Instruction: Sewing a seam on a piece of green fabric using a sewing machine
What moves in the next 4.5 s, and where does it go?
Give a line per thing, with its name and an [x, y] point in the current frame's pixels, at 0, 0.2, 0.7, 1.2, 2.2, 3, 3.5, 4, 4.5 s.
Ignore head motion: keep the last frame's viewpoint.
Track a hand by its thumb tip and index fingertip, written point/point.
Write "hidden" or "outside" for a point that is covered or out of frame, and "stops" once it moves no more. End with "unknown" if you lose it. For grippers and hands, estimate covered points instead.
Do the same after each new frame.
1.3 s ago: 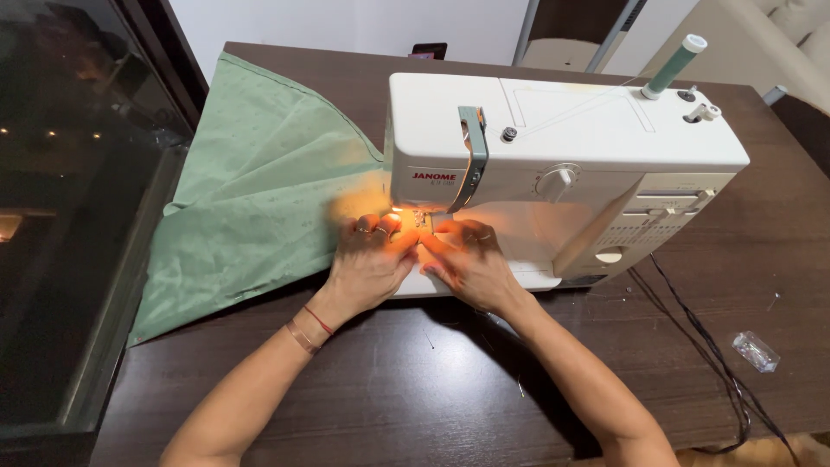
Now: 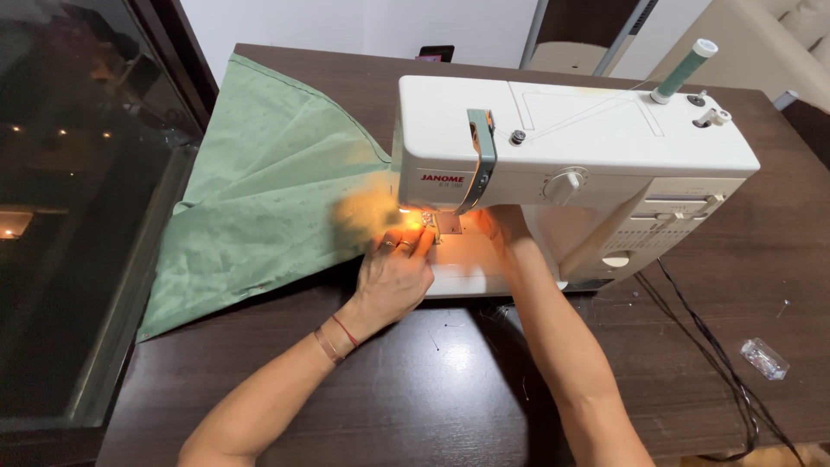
left hand: [423, 260]/[430, 233] [424, 260]/[429, 233] [428, 264]/[429, 236] [434, 267]/[429, 234] stops
right hand: [465, 227]/[458, 220] [482, 255]/[476, 248] [492, 281]/[487, 274] [493, 294]/[490, 287] [437, 231]/[441, 225] [442, 230]/[468, 240] [486, 302]/[493, 295] [448, 213]/[453, 219] [446, 230]/[458, 237]

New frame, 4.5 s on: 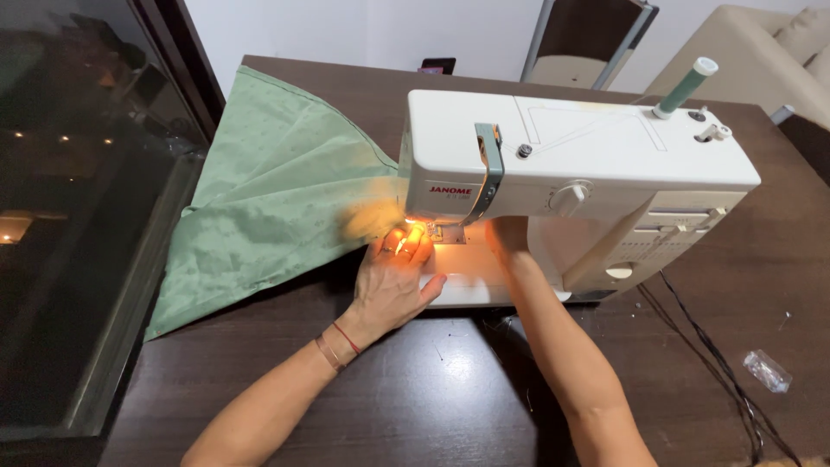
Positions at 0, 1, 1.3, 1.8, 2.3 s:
right hand: [450, 240]/[462, 247] [444, 235]/[448, 239] [440, 237]/[447, 243] [437, 248]/[463, 245] [438, 237]/[435, 222]

